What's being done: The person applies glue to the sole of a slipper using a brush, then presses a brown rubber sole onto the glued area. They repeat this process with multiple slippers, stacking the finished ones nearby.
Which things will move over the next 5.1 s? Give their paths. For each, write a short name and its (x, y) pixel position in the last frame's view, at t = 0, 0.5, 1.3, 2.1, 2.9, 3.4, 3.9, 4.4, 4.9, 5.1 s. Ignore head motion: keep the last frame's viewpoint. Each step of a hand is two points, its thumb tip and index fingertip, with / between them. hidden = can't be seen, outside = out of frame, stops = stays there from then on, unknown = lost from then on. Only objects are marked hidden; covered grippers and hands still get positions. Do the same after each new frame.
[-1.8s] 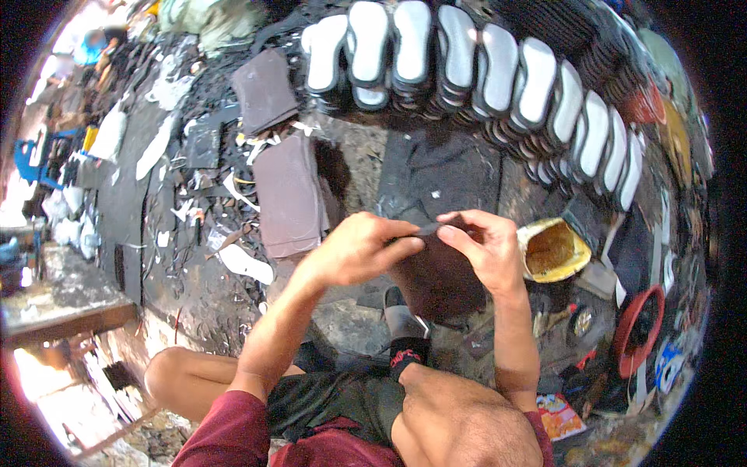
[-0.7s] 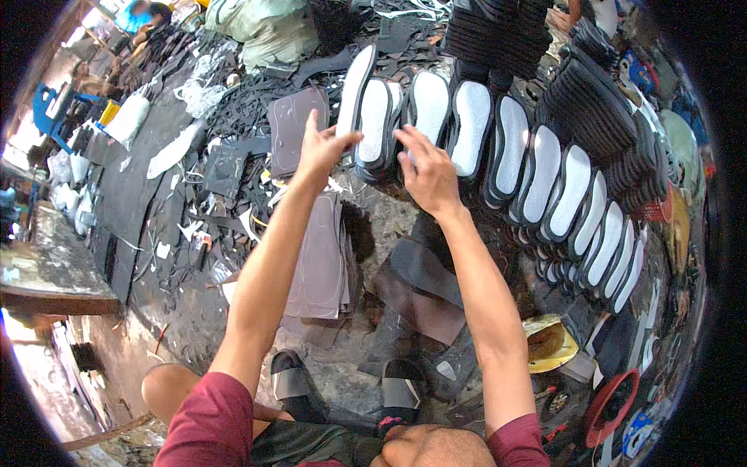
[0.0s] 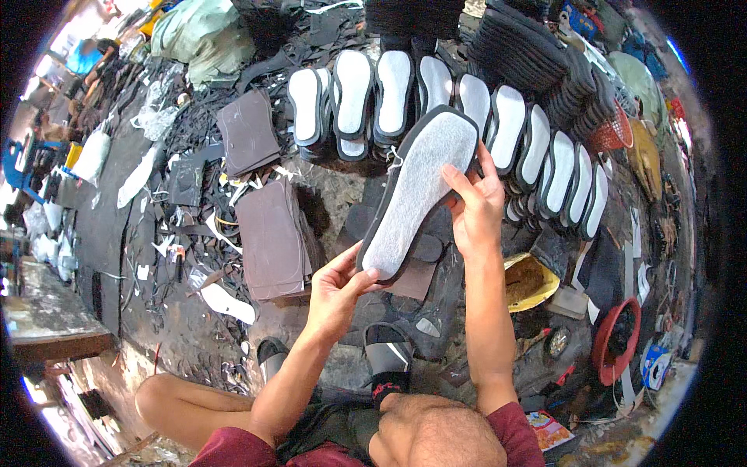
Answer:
brown rubber sheet: (412, 278) (412, 278) (412, 278) (425, 256) (403, 252) (403, 252) (403, 252) (403, 252) (423, 281) (433, 265)
black slipper sole: (423, 248) (423, 248) (423, 248) (407, 229) (402, 234) (402, 234) (402, 234) (402, 234) (423, 251) hidden
black sole with white pad: (418, 194) (440, 243) (467, 291) (524, 263) (414, 265) (405, 269) (405, 270) (407, 269) (432, 269) hidden
left hand: (370, 272)/(366, 238) (361, 306)/(369, 275) (343, 310)/(382, 296) (379, 273)/(384, 261) (361, 264)/(356, 256) (357, 272)/(348, 268) (358, 273)/(349, 270) (362, 276)/(354, 262) (402, 284)/(407, 260) (368, 252)/(397, 259)
right hand: (449, 165)/(468, 135) (467, 197)/(429, 160) (533, 292)/(541, 276) (572, 286)/(594, 273) (466, 256)/(474, 243) (448, 264)/(458, 252) (447, 264)/(457, 252) (444, 265)/(460, 253) (444, 300)/(449, 293) (446, 299)/(453, 274)

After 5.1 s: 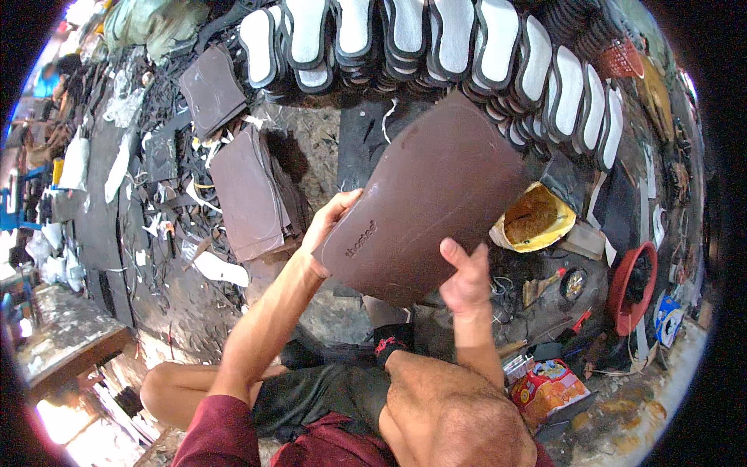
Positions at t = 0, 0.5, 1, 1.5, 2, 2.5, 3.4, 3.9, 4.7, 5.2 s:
brown rubber sheet: (423, 201) (441, 181) (447, 193) (391, 227) (180, 277) stops
brown rubber sheet: (249, 193) (249, 193) (249, 193) (249, 193) (249, 193) (254, 187) (293, 116) (385, 206) stops
black sole with white pad: (306, 28) (306, 28) (306, 28) (306, 28) (306, 28) (306, 28) (306, 28) (306, 28) (277, 2) (441, 185)
left hand: (346, 191)/(382, 196) (413, 262)/(380, 196) (385, 280)/(392, 229) (321, 308)/(330, 272) (226, 278)/(228, 275) (255, 234)/(235, 227) (271, 221)/(257, 214) (337, 186)/(358, 185) (304, 30)/(267, 24) (353, 187)/(381, 171)
right hand: (445, 241)/(453, 210) (453, 223)/(475, 179) (481, 215)/(496, 173) (441, 173)/(433, 172) (286, 218)/(279, 204) (253, 197)/(262, 193) (367, 112)/(369, 105) (368, 275)/(366, 255) (443, 195)/(459, 172) (547, 173)/(538, 145)

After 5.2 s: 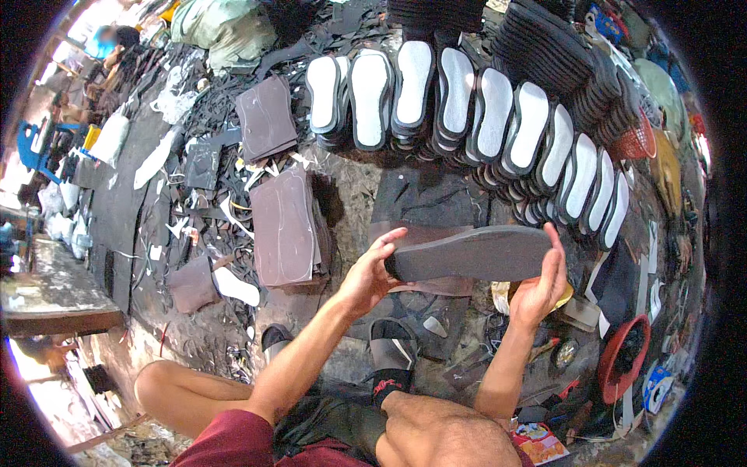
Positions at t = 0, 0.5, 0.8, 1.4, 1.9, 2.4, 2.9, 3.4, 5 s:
brown rubber sheet: (430, 280) (428, 258) (398, 250) (398, 250) (432, 240) (422, 245) (422, 245) (422, 245) (440, 234)
black sole with white pad: (469, 255) (561, 240) (447, 263) (449, 243) (553, 263) (458, 252) (425, 274) (427, 277) hidden
left hand: (390, 242)/(412, 232) (415, 276)/(409, 246) (414, 256)/(430, 239) (413, 306)/(418, 243) (408, 234)/(409, 232) (392, 253)/(395, 234) (377, 279)/(370, 272) (379, 282)/(370, 273) (414, 301)/(407, 261)
right hand: (551, 251)/(547, 226) (596, 275)/(610, 258) (441, 330)/(447, 306) (448, 331)/(454, 327) (592, 293)/(609, 288) (519, 263)/(531, 252) (471, 277)/(481, 267) (470, 279)/(480, 269) (457, 284)/(488, 242)

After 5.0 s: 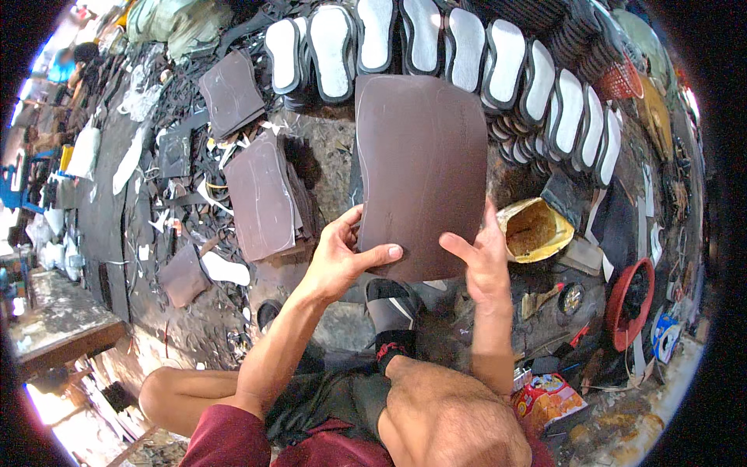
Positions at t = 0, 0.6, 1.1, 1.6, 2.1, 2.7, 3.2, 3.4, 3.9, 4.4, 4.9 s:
brown rubber sheet: (421, 177) (389, 183) (400, 248) (400, 248) (400, 248) (400, 248) (417, 238) (408, 206) (404, 231) stops
black sole with white pad: (331, 53) (331, 53) (331, 53) (331, 53) (340, 83) (412, 197) (535, 179) (534, 168) (421, 235) (410, 247) (406, 249)
left hand: (401, 250)/(388, 208) (378, 231)/(384, 212) (305, 94)/(268, 75) (294, 68)/(286, 61) (281, 68)/(356, 60) (327, 171)/(373, 187) (392, 242)/(388, 232) (398, 199)/(396, 201) (356, 227)/(355, 222) (360, 245)/(353, 237) (356, 244)/(351, 237)
right hand: (447, 226)/(475, 178) (415, 259)/(414, 231) (407, 169)/(416, 137) (336, 78)/(325, 57) (451, 96)/(472, 64) (513, 173)/(522, 140) (585, 225)/(605, 213) (590, 224)/(605, 215) (474, 223)/(479, 209) (454, 244)/(465, 225) (448, 246)/(458, 230)

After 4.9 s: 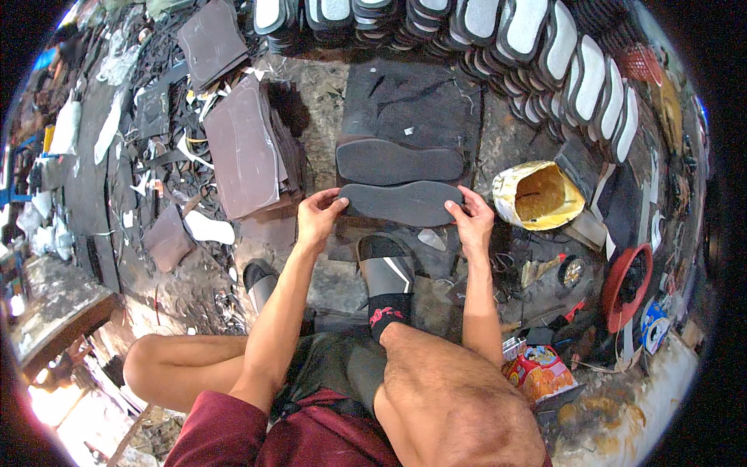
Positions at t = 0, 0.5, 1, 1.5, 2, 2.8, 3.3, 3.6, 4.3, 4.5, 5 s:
brown rubber sheet: (399, 187) (404, 189) (389, 125) (340, 130) (382, 131) (154, 210) stops
black sole with white pad: (400, 203) (407, 202) (360, 164) hidden hidden hidden hidden hidden hidden hidden hidden
brown rubber sheet: (243, 147) (243, 147) (243, 147) (243, 147) (243, 147) (243, 147) (247, 149) (352, 90) (389, 165) stops
black sole with white pad: (267, 13) (267, 13) (267, 13) (267, 13) (267, 13) (267, 13) (267, 13) (267, 13) outside outside (229, 80)
black sole with white pad: hidden hidden hidden hidden hidden hidden hidden hidden hidden outside (252, 44)
left hand: (347, 198)/(341, 189) (348, 200)/(344, 192) (357, 210)/(375, 203) (364, 224)/(377, 221) (352, 205)/(366, 185) (186, 208)/(190, 204) (241, 192)/(235, 190) (363, 189)/(365, 171) (301, 13)/outside (250, 1)/(234, 6) (221, 106)/(217, 99)
right hand: (447, 204)/(458, 187) (448, 218)/(474, 213) (390, 202)/(436, 157) (391, 240)/(441, 133) (402, 207)/(453, 140) (421, 180)/(449, 144) (302, 205)/(299, 179) (363, 132)/(369, 124) (381, 123)/(388, 103) (367, 112)/(371, 94) (290, 91)/(291, 46)

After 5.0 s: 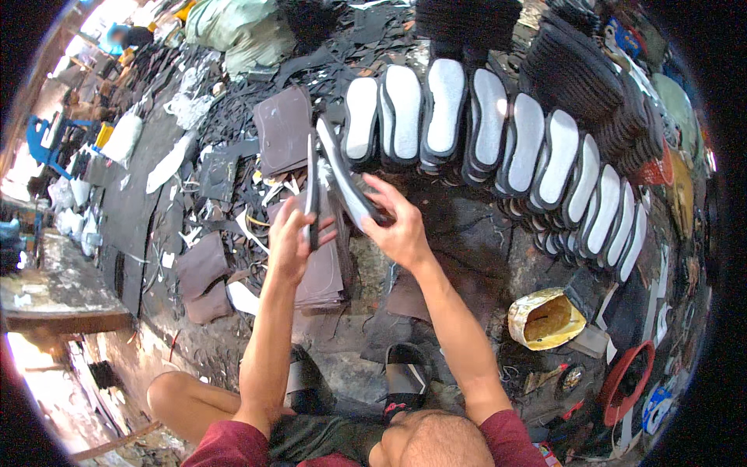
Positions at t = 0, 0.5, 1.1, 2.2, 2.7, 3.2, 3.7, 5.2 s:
brown rubber sheet: (420, 292) (420, 292) (420, 292) (420, 292) (420, 292) (452, 299) (448, 266) (454, 281)
black sole with white pad: (312, 189) (380, 272) (397, 352) (400, 367) (403, 316) (584, 268) (563, 287) (442, 311)
black sole with white pad: (347, 177) (406, 248) stops
left hand: (305, 215)/(295, 199) (346, 327)/(323, 284) (410, 344)/(399, 287) (417, 364)/(418, 316) (399, 282)/(397, 266) (432, 322)/(444, 291) (440, 265)/(436, 260) (399, 298)/(396, 288)
right hand: (366, 220)/(372, 178) (440, 228)/(446, 197) (444, 325)/(460, 294) (426, 308)/(438, 288) (408, 385)/(420, 337) (592, 321)/(617, 311) (593, 330)/(612, 321) (472, 319)/(487, 303)

